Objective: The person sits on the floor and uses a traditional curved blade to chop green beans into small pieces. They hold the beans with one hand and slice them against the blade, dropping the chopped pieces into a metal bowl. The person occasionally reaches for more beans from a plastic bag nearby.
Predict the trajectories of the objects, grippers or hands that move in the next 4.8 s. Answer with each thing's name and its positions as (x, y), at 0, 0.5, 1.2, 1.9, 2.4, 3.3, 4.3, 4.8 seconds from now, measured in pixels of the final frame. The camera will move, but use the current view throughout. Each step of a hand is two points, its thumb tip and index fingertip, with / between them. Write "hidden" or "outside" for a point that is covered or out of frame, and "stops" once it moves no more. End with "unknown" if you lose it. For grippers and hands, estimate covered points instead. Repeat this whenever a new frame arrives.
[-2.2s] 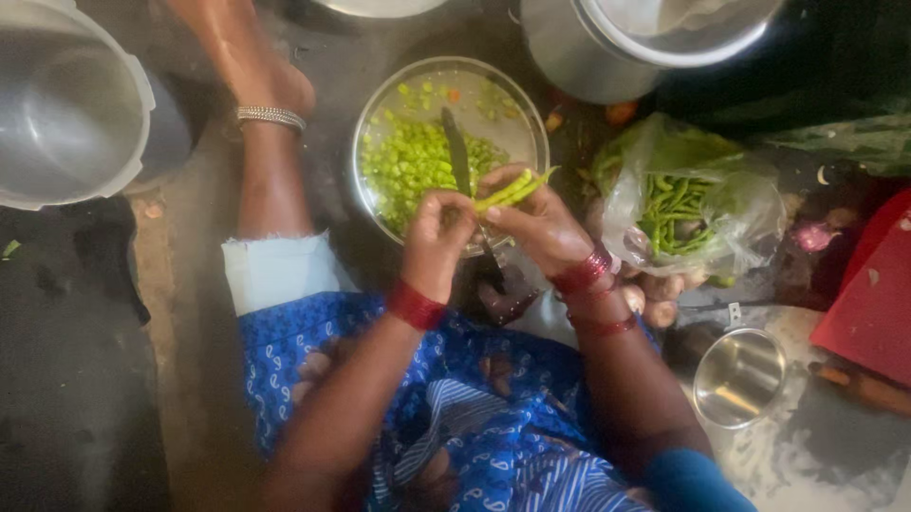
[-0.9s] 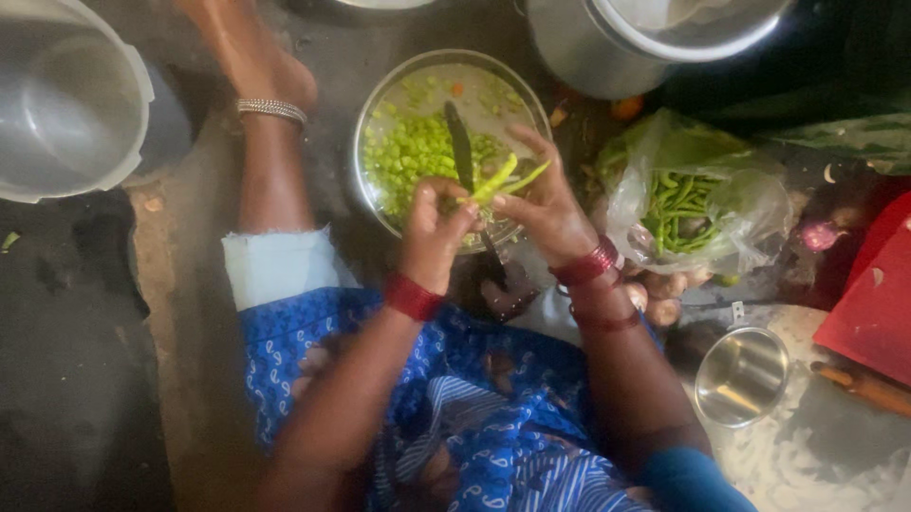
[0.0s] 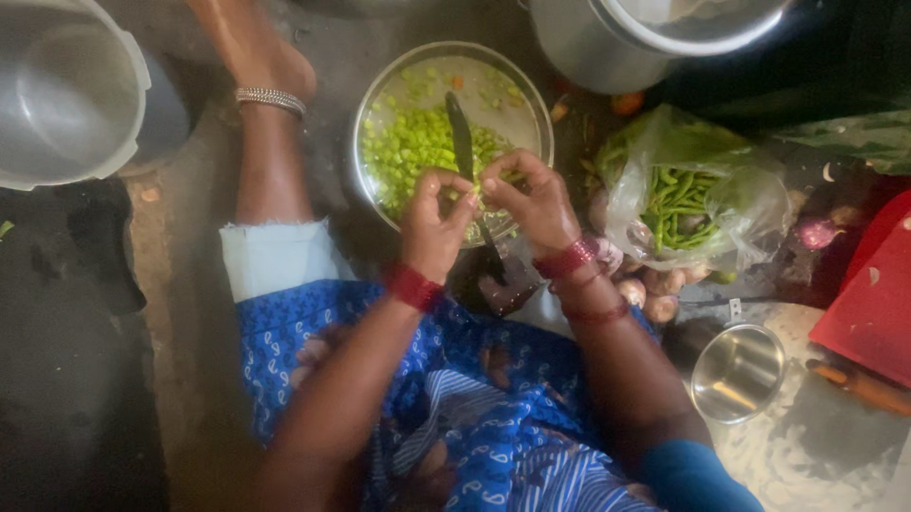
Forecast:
bunch of green bean pods: (491, 186) (492, 194) (491, 202) (488, 190) (487, 187) (484, 189) (477, 195) (475, 201)

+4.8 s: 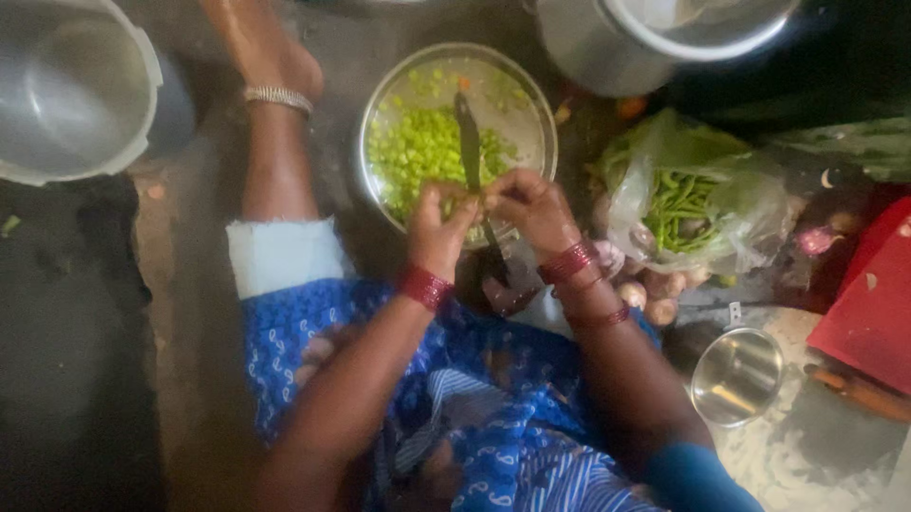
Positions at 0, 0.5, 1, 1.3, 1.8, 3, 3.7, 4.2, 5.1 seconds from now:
bunch of green bean pods: hidden hidden hidden hidden hidden hidden hidden (585, 155) (539, 191)
left hand: (473, 199)/(462, 193) (459, 189)/(457, 185) (479, 198)/(470, 191) (472, 203)/(465, 193) (475, 208)/(471, 198) (461, 175)/(460, 154) (460, 179)/(456, 162) (517, 225)/(502, 187) (485, 205)/(472, 185)
right hand: (489, 199)/(489, 191) (501, 196)/(506, 167) (497, 195)/(500, 175) (491, 197)/(493, 182) (494, 200)/(494, 183) (704, 221)/(714, 204) (682, 223)/(694, 217) (570, 170)/(568, 153) (504, 198)/(514, 182)

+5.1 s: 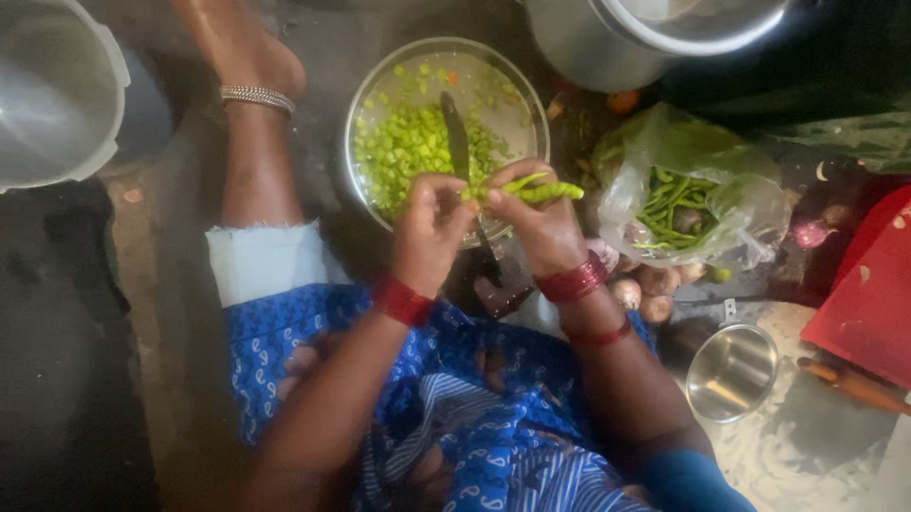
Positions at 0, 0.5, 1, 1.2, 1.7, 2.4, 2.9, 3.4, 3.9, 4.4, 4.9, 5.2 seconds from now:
bunch of green bean pods: (527, 191) (527, 177) (524, 183) (518, 184) (521, 185) (513, 184) (507, 192) (520, 185) (517, 185) (518, 194) (507, 186) (513, 185)
left hand: (473, 206)/(459, 186) (469, 204)/(463, 190) (448, 212)/(447, 197) (477, 215)/(465, 194) (478, 216)/(465, 194) (464, 201)/(458, 187) (461, 207)/(450, 198) (451, 199)/(451, 187) (472, 196)/(461, 187) (471, 213)/(462, 200) (474, 204)/(461, 185) (468, 199)/(461, 192)
right hand: (492, 198)/(501, 182) (491, 194)/(495, 176) (488, 199)/(488, 187) (484, 198)/(484, 185) (491, 192)/(490, 175) (494, 188)/(490, 169) (481, 204)/(481, 194) (497, 191)/(494, 181) (488, 192)/(488, 185) (491, 201)/(493, 189) (488, 191)/(486, 178) (489, 193)/(490, 184)

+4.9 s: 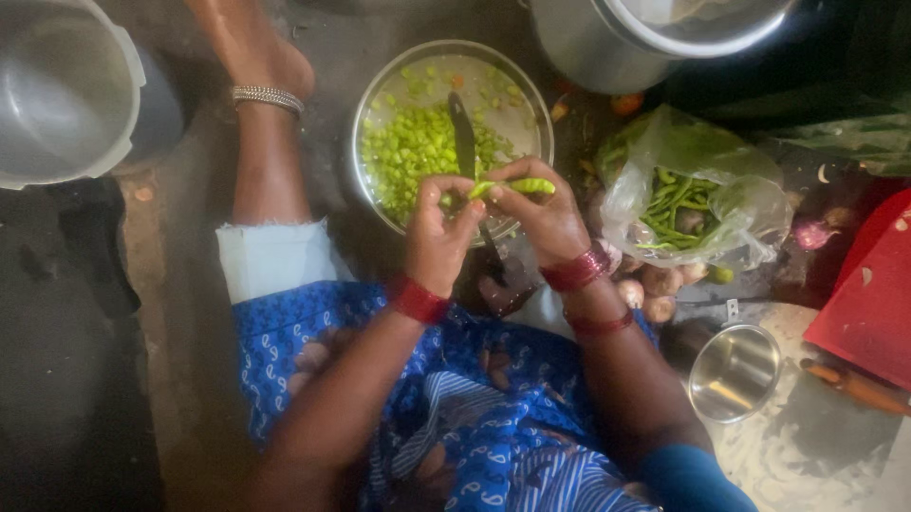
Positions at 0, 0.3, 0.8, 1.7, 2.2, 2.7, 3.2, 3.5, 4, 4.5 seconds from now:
bunch of green bean pods: (514, 186) (519, 185) (512, 190) (509, 197) (510, 195) (499, 201) (500, 188) (491, 183) (490, 192) (485, 199)
left hand: (480, 204)/(468, 185) (474, 198)/(467, 191) (475, 203)/(468, 190) (472, 209)/(464, 199) (481, 212)/(469, 195) (467, 208)/(459, 202) (473, 201)/(466, 189) (471, 198)/(463, 190) (469, 198)/(458, 186) (475, 200)/(467, 190)
right hand: (494, 191)/(492, 178) (495, 192)/(496, 184) (495, 198)/(494, 184) (488, 209)/(490, 203) (495, 206)/(488, 194) (483, 208)/(485, 197) (490, 203)/(486, 182) (489, 190)/(489, 178) (498, 200)/(492, 184) (490, 196)/(490, 193)

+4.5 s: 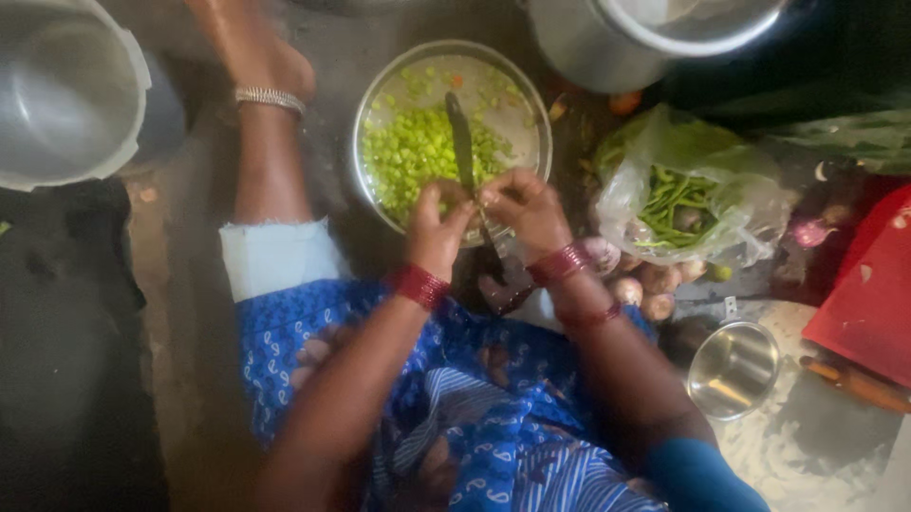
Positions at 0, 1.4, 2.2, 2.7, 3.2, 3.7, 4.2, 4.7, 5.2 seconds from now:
bunch of curved green bean pods: hidden hidden hidden hidden hidden hidden hidden (660, 293) (578, 371)
left hand: (471, 203)/(464, 193) (466, 212)/(458, 207) (465, 210)/(454, 200) (438, 192)/(446, 161) (437, 203)/(436, 182) (436, 224)/(432, 210) (438, 252)/(436, 233) (535, 326)/(544, 300) (548, 382)/(553, 351)
right hand: (486, 198)/(487, 195) (476, 201)/(483, 200) (474, 201)/(478, 201) (534, 172)/(526, 167) (699, 202)/(694, 197) (632, 213)/(633, 206) (640, 218)/(645, 208) (673, 326)/(657, 303) (609, 393)/(586, 373)

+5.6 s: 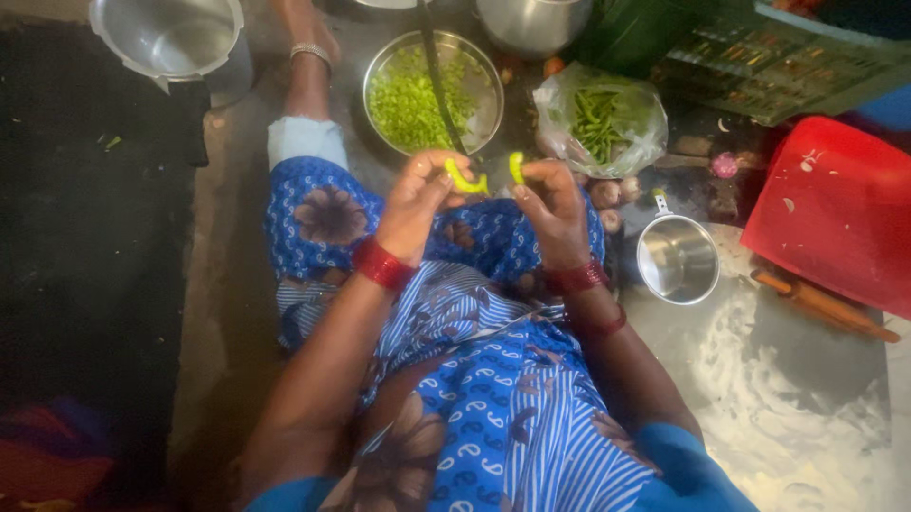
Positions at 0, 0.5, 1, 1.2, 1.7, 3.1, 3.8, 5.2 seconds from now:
bunch of curved green bean pods: (481, 178) (466, 178) (447, 168) (440, 168) (447, 168) (485, 157) (473, 156) (434, 106)
left hand: (449, 177)/(459, 163) (447, 187)/(458, 158) (441, 178)/(443, 142) (443, 179)/(439, 144) (426, 158)/(432, 143) (457, 177)/(451, 165) (451, 177)/(446, 152) (414, 124)/(411, 118)
right hand: (516, 189)/(523, 171) (486, 192)/(486, 179) (460, 197)/(461, 179) (459, 194)/(455, 179) (459, 193)/(461, 162) (477, 170)/(479, 152) (470, 173)/(461, 156) (435, 119)/(440, 110)

